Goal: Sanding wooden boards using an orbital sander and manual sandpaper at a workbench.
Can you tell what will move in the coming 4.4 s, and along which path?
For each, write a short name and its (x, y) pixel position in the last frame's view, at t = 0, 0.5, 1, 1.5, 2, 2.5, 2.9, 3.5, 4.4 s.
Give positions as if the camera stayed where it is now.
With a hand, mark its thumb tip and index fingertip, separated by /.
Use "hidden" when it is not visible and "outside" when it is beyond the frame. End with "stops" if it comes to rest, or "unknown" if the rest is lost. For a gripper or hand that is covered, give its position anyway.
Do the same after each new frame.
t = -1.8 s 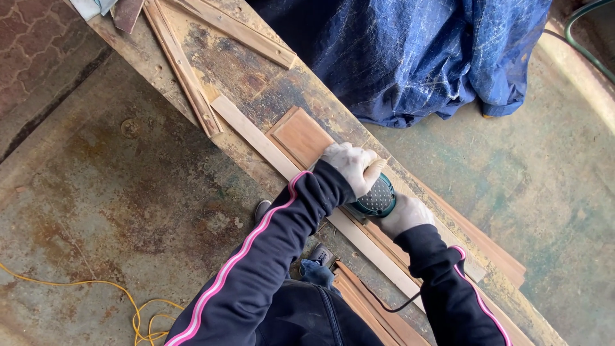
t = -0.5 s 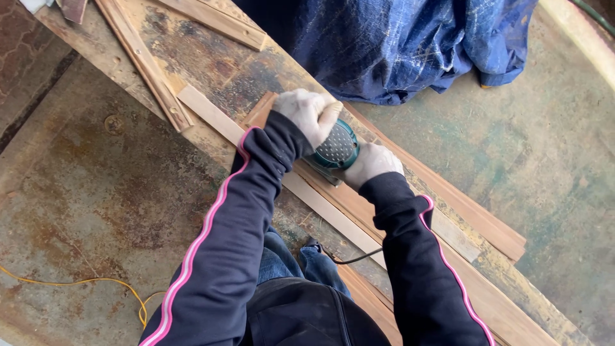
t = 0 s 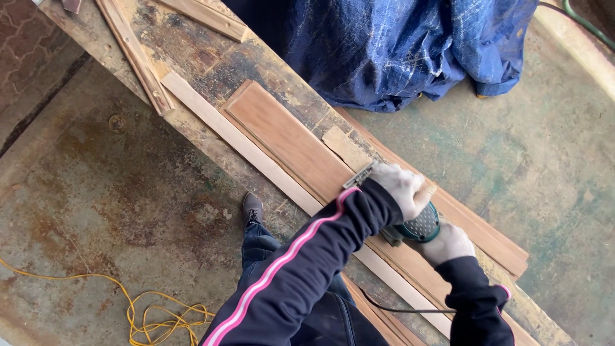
teal electric orbital sander: (411, 219) (455, 273) (422, 239) (371, 187) (317, 127) (283, 93) (323, 134) (433, 239) (406, 222)
left hand: (430, 189)/(415, 185) (475, 250)/(456, 242) (441, 213)/(422, 208) (379, 155)/(368, 154) (322, 84)/(316, 90) (286, 47)/(283, 56) (332, 91)/(325, 97) (461, 211)/(445, 207) (422, 192)/(406, 190)
right hand: (403, 238)/(426, 235) (449, 292)/(464, 288) (417, 257)/(433, 254) (365, 208)/(391, 206) (316, 151)/(341, 148) (282, 120)/(307, 111) (321, 157)/(344, 153) (421, 257)/(440, 261) (398, 242)/(418, 239)

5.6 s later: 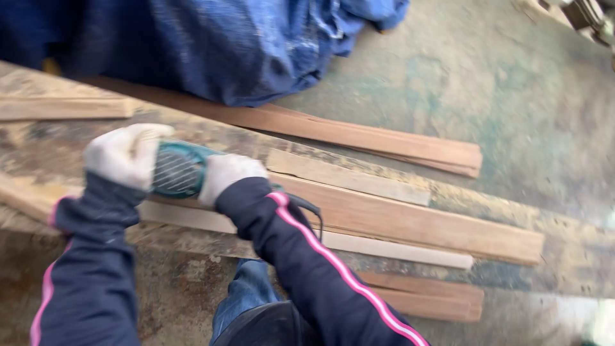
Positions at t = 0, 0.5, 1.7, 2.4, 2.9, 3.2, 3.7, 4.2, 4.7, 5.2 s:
teal electric orbital sander: (177, 170) (335, 203) (460, 251) (336, 227) (270, 206) (233, 194) (187, 185) (291, 213) (390, 235) (408, 253)
left hand: (153, 130)/(165, 130) (336, 173)/(334, 171) (476, 230)/(460, 227) (334, 202)/(324, 198) (254, 175)/(251, 178) (215, 158)/(214, 163) (160, 146)/(167, 145) (280, 181)/(276, 181) (397, 211)/(385, 209) (415, 236)/(407, 230)
right hand: (209, 188)/(216, 182) (353, 223)/(352, 211) (453, 261)/(461, 251) (338, 243)/(358, 229) (278, 229)/(297, 209) (248, 219)/(266, 200) (202, 213)/(227, 191) (297, 229)/(315, 213) (384, 249)/(406, 241) (409, 260)/(419, 251)

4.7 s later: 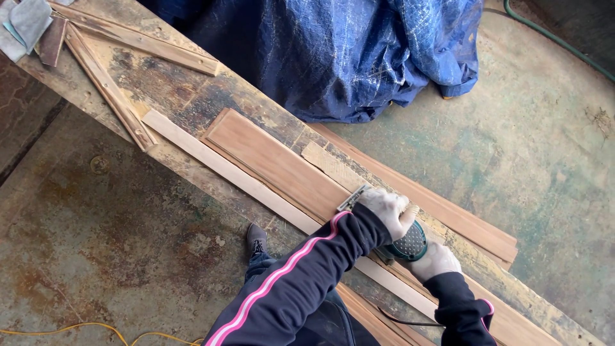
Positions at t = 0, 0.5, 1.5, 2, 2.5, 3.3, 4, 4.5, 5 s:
teal electric orbital sander: (402, 239) (417, 267) (251, 162) (319, 211) (313, 198) (406, 266) (444, 285) (372, 241) (294, 182)
left hand: (414, 208)/(402, 207) (426, 241)/(420, 237) (253, 132)/(234, 107) (325, 193)/(306, 166) (317, 161)/(301, 168) (421, 262)/(407, 224) (454, 264)/(440, 248) (371, 217)/(365, 210) (285, 148)/(286, 146)
right hand: (393, 256)/(418, 258) (417, 280)/(430, 277) (241, 184)/(268, 182) (316, 234)/(337, 227) (306, 219)/(331, 209) (401, 283)/(417, 266) (443, 299)/(456, 293) (380, 255)/(389, 243) (302, 203)/(324, 190)

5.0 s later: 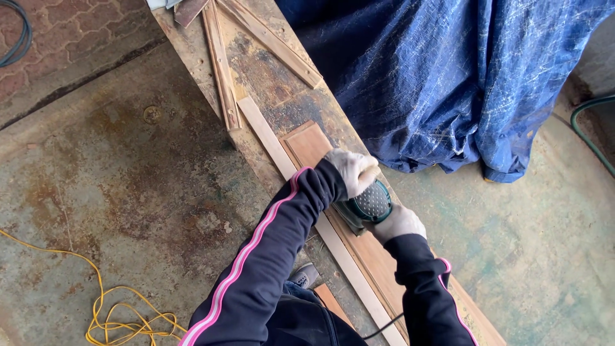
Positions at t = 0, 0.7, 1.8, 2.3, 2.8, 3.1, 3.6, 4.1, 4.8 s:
teal electric orbital sander: (366, 201) (330, 139) (340, 147) (366, 204) (380, 242) (364, 214) (322, 150) (323, 150) (354, 215)
left hand: (376, 169)/(374, 166) (336, 87)/(334, 93) (348, 97)/(342, 105) (378, 158)/(370, 163) (392, 198)/(380, 202) (374, 169)/(364, 174) (326, 98)/(324, 110) (329, 98)/(323, 110) (389, 193)/(380, 190)
right hand: (364, 223)/(386, 219) (325, 163)/(351, 158) (335, 170)/(360, 168) (358, 225)/(379, 222) (372, 263)/(396, 262) (357, 237)/(378, 234) (313, 172)/(338, 171) (313, 170)/(337, 173) (335, 225)/(354, 237)

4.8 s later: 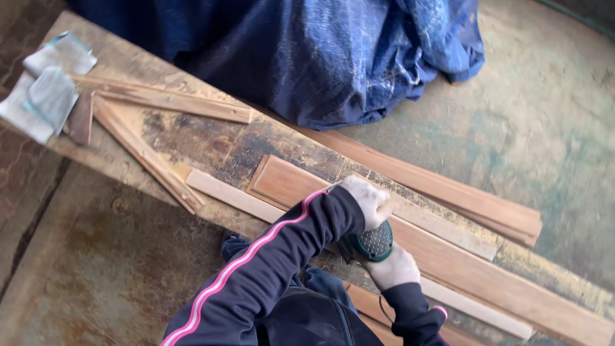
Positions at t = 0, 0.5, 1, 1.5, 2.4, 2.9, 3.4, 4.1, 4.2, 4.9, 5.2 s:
teal electric orbital sander: (369, 237) (349, 222) (370, 218) (385, 218) (341, 199) (318, 183) (302, 180) (282, 175) (267, 180) (255, 189) (287, 197)
left hand: (391, 207)/(380, 203) (385, 199)/(375, 196) (411, 194)/(395, 191) (426, 197)/(408, 195) (379, 175)/(363, 174) (351, 156)/(337, 160) (334, 152)/(320, 155) (312, 143)/(303, 150) (293, 151)/(287, 156) (278, 159)/(274, 165) (314, 170)/(309, 173)
right hand: (357, 256)/(378, 251) (331, 235)/(351, 240) (352, 228)/(371, 237) (363, 226)/(382, 238) (325, 212)/(345, 219) (302, 196)/(324, 201) (291, 195)/(312, 201) (272, 193)/(294, 196) (261, 200)/(280, 201) (257, 212)/(270, 212) (280, 224)/(294, 220)

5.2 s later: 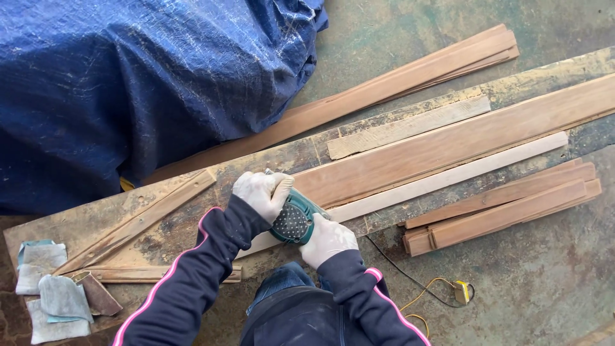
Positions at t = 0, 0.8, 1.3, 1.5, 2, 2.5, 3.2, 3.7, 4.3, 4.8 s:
teal electric orbital sander: (290, 218) (435, 166) (404, 187) (380, 201) (312, 236) (256, 238) (413, 167) (524, 138) (494, 147) (406, 187)
left hand: (290, 182)/(289, 185) (459, 128)/(435, 140) (428, 149)/(407, 157) (402, 163)/(383, 171) (325, 201)/(315, 207) (255, 203)/(258, 202) (423, 129)/(409, 140) (545, 97)/(523, 106) (511, 106)/(496, 114) (415, 149)/(405, 152)
right hand: (303, 241)/(312, 228) (422, 185)/(439, 180) (393, 206)/(412, 201) (370, 221)/(390, 213) (309, 254)/(330, 242) (279, 257)/(284, 249) (416, 185)/(423, 174) (504, 163)/(520, 165) (487, 171)/(499, 174) (402, 207)/(420, 209)

